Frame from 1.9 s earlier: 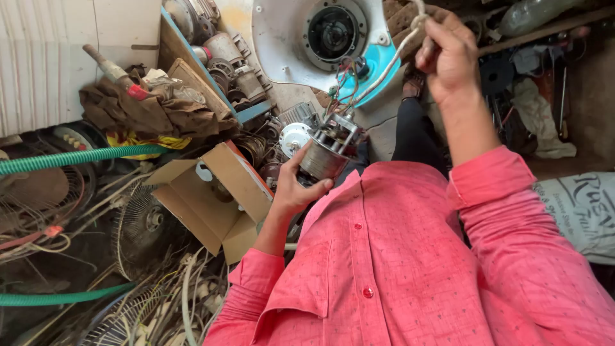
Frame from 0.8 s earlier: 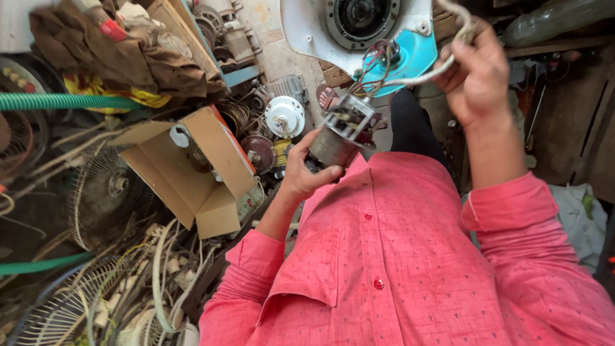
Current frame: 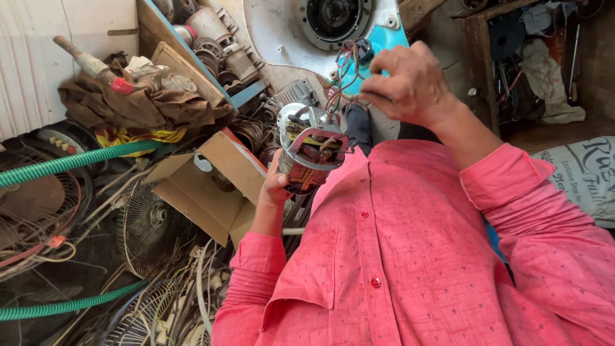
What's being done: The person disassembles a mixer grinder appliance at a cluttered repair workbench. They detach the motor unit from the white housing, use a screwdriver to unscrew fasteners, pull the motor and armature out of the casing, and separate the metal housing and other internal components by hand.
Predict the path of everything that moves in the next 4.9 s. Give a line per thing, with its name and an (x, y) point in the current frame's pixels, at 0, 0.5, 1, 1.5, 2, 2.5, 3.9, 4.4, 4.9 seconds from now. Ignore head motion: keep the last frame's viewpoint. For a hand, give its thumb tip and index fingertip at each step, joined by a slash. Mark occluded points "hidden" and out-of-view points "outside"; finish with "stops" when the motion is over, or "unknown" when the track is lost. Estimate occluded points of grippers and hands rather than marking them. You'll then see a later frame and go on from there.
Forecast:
metal electric motor with yellow tape: (310, 154) (307, 152) (295, 137) (286, 130) (291, 133) (313, 148) (385, 113) (404, 102) (441, 47)
white mixer housing with blue panel: (325, 29) (325, 29) (325, 29) (325, 29) (325, 29) (325, 29) (325, 29) (329, 17) (275, 29)
left hand: (284, 177)/(312, 145) (278, 180)/(309, 143) (269, 162)/(299, 130) (262, 151)/(295, 120) (265, 155)/(299, 126) (281, 158)/(331, 137) (363, 139)/(356, 95) (280, 1)/outside (276, 81)/(283, 79)
right hand: (360, 97)/(368, 90) (374, 117)/(378, 95) (380, 90)/(388, 83) (360, 58)/(363, 52) (376, 78)/(380, 71) (360, 27)/(350, 20) (366, 132)/(380, 96) (396, 135)/(412, 62) (429, 91)/(462, 7)

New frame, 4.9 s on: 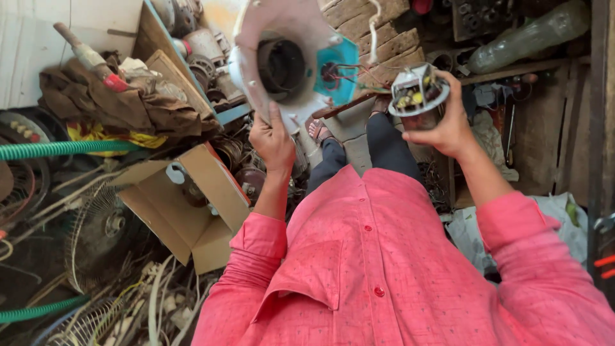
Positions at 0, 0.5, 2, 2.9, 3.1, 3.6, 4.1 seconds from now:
metal electric motor with yellow tape: (420, 101) (386, 46) (380, 61) (393, 47) stops
white mixer housing with blue panel: (288, 60) (301, 56) (316, 55) (297, 66) (295, 77) (285, 84) (273, 96)
left hand: (275, 104)/(280, 104) (294, 111)/(281, 104) (279, 108)/(280, 106) (238, 88)/(243, 92) (224, 75)/(244, 70) (222, 72)/(241, 71) (220, 83)/(230, 82)
right hand: (405, 136)/(437, 73) (382, 75)/(393, 18) (373, 89)/(394, 42) (295, 135)/(295, 109) (284, 144)/(287, 115) outside (455, 130)/(458, 126)

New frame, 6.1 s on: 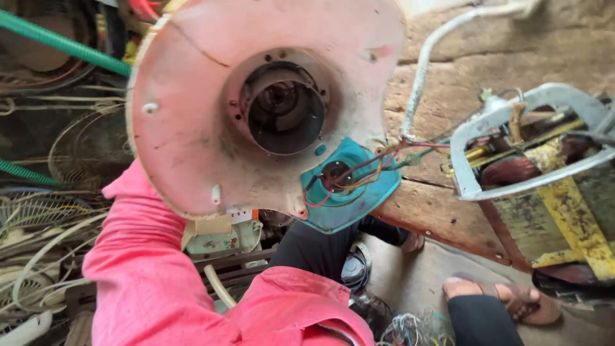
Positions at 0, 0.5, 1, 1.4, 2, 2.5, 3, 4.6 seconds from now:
metal electric motor with yellow tape: (548, 187) (548, 187) (548, 187) (548, 187) (548, 187) (537, 179) (531, 166) (298, 148)
white mixer housing with blue panel: (269, 108) (262, 102) (320, 116) (363, 115) (395, 139) (375, 140) (369, 150) (387, 131)
long green-handled screwdriver: hidden hidden hidden outside outside outside outside (347, 65)
left hand: (223, 91)/(252, 96) (230, 70)/(258, 78) (280, 40)/(305, 52) (314, 37)/(338, 55) (343, 38)/(350, 82) (341, 30)/(349, 69) (339, 41)/(346, 71) (303, 76)/(349, 81)

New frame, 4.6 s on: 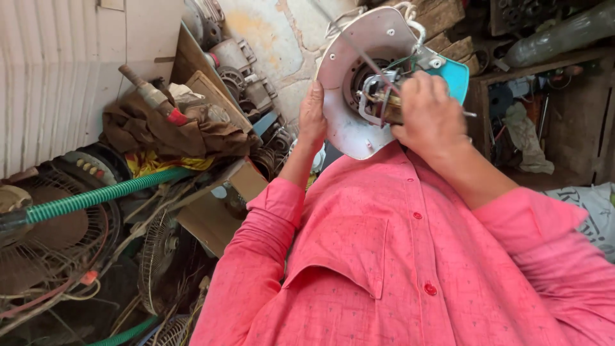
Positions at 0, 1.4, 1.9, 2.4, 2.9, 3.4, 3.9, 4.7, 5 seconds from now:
white mixer housing with blue panel: (375, 82) (378, 99) (394, 110) (395, 106) (395, 100) (396, 100) (387, 95) (381, 80) (385, 85)
long green-handled screwdriver: (370, 62) hidden (527, 218) (471, 176) (441, 156) (438, 152) hidden hidden hidden
left hand: (315, 86)/(328, 75) (331, 77)/(328, 69) (381, 109)/(349, 77) (384, 102)/(360, 74) (382, 102)/(357, 68) (382, 101)/(355, 68) (387, 103)/(354, 66) stops

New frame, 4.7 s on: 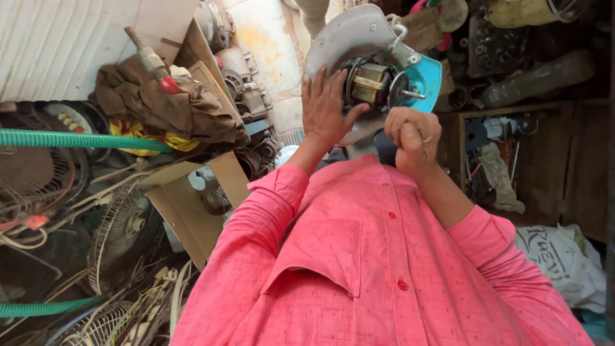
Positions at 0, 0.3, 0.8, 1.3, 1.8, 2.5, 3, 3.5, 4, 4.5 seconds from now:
white mixer housing with blue panel: (365, 75) (369, 79) (373, 86) (374, 87) (374, 86) (375, 86) (365, 77) (366, 75) (365, 69) (365, 69)
long green-handled screwdriver: hidden hidden (401, 129) (408, 128) (410, 128) (409, 126) (407, 122) (404, 119) (383, 130) (391, 108)
left hand: (368, 106)/(342, 69) (371, 105)/(344, 68) (376, 105)/(348, 66) (376, 105)/(349, 66) (375, 106)/(347, 67) (375, 107)/(347, 68) (368, 106)/(346, 71) (365, 105)/(342, 67) (380, 143)/(398, 106) (397, 119)/(393, 96)
right hand: (406, 124)/(401, 141) (435, 117)/(426, 134) (436, 142)/(430, 157) (447, 139)/(437, 155) (450, 135)/(437, 150) (450, 131)/(437, 147) (402, 130)/(401, 140) (389, 121)/(393, 118) (379, 136)/(396, 131) (395, 116)/(403, 107)

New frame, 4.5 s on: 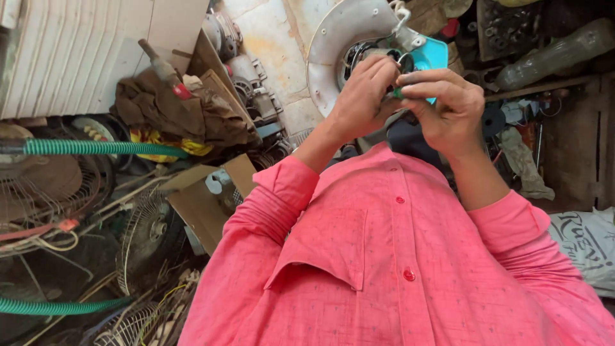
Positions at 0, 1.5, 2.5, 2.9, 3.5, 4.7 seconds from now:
long green-handled screwdriver: (396, 92) (392, 103) (380, 113) (390, 108) (382, 113) (353, 95)
left hand: (404, 104)/(398, 81) (393, 112)/(409, 92) (381, 116)/(391, 102) (377, 112)/(385, 96) (379, 109)/(387, 97) (343, 95)/(346, 82)
right hand: (399, 99)/(408, 89) (398, 114)/(404, 104) (394, 119)/(391, 107) (385, 125)/(386, 107) (395, 109)/(392, 97) (340, 107)/(347, 78)

